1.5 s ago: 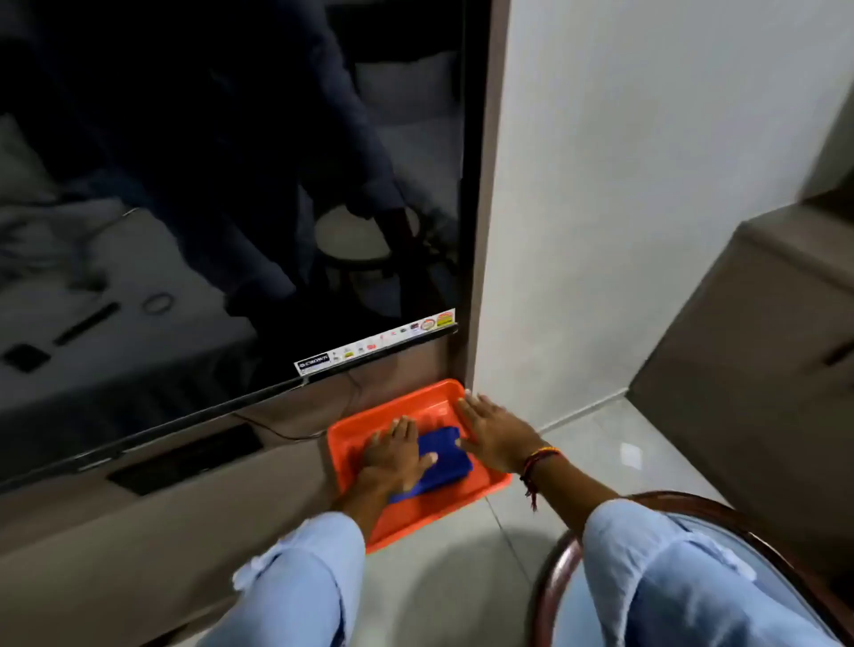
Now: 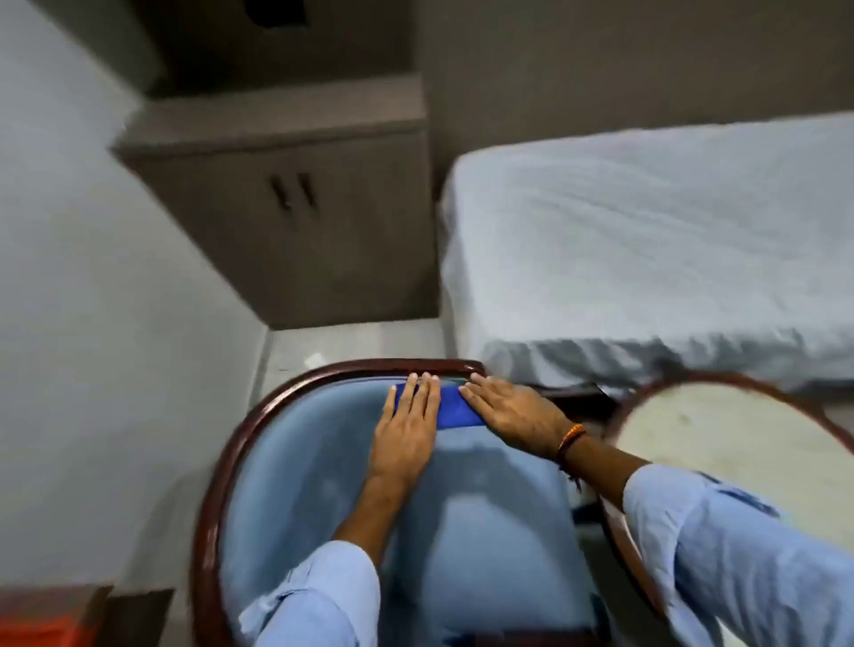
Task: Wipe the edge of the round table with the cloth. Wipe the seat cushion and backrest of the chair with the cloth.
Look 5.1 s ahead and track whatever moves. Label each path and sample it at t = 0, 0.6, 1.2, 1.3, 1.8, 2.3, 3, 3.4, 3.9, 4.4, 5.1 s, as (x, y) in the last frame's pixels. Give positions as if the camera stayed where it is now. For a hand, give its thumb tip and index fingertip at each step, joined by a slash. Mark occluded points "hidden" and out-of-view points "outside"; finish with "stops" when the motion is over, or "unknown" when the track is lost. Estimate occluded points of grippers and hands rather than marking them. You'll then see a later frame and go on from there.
blue cloth: (447, 404) (655, 466) (607, 459) (605, 452) (617, 513) (604, 466) (443, 492) (491, 514) (425, 488) (344, 494) (308, 536)
left hand: (416, 422)/(426, 388) (624, 452)/(636, 434) (490, 363)/(470, 338) (488, 370)/(464, 345) (493, 370)/(472, 341) (493, 370)/(477, 340) (410, 377)/(392, 343) (411, 377)/(392, 343) (402, 382)/(392, 342) (266, 450)/(251, 401) (262, 440)/(250, 398)
right hand: (491, 408)/(474, 389) (674, 500)/(675, 478) (600, 452)/(604, 425) (595, 441)/(599, 416) (595, 512)/(601, 484) (578, 473)/(599, 439) (417, 512)/(423, 470) (479, 528)/(481, 490) (399, 507)/(398, 467) (347, 479)/(354, 455) (294, 552)/(300, 510)

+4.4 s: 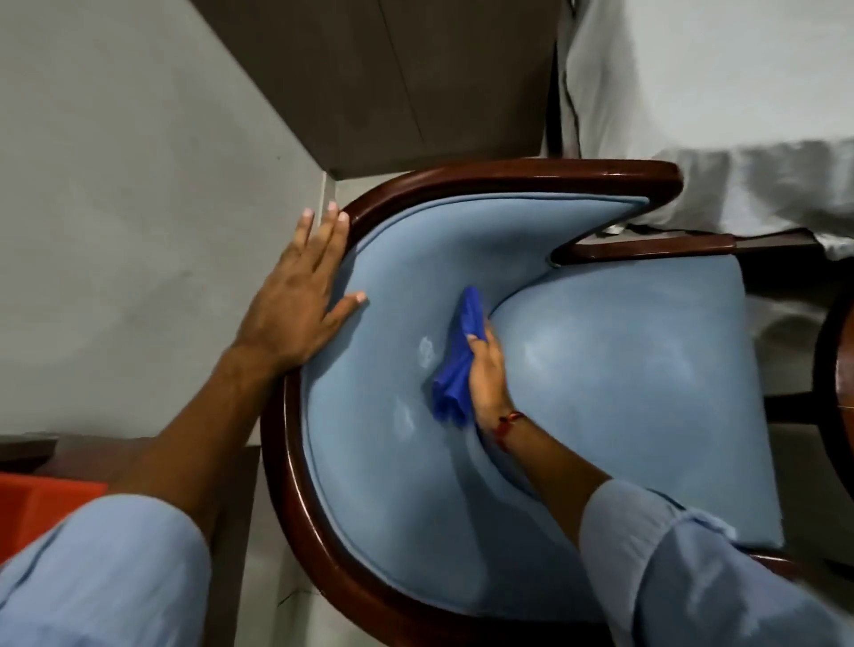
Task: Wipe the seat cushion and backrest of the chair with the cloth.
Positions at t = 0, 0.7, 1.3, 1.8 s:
blue cloth: (459, 363) (418, 408) (406, 432) (397, 470)
left hand: (363, 291)/(337, 216) (357, 276)/(335, 211) (361, 282)/(338, 212) (358, 380)/(357, 361)
right hand: (465, 344)/(472, 315) (400, 424)/(406, 376) (403, 427)/(400, 384) (379, 483)/(378, 425)

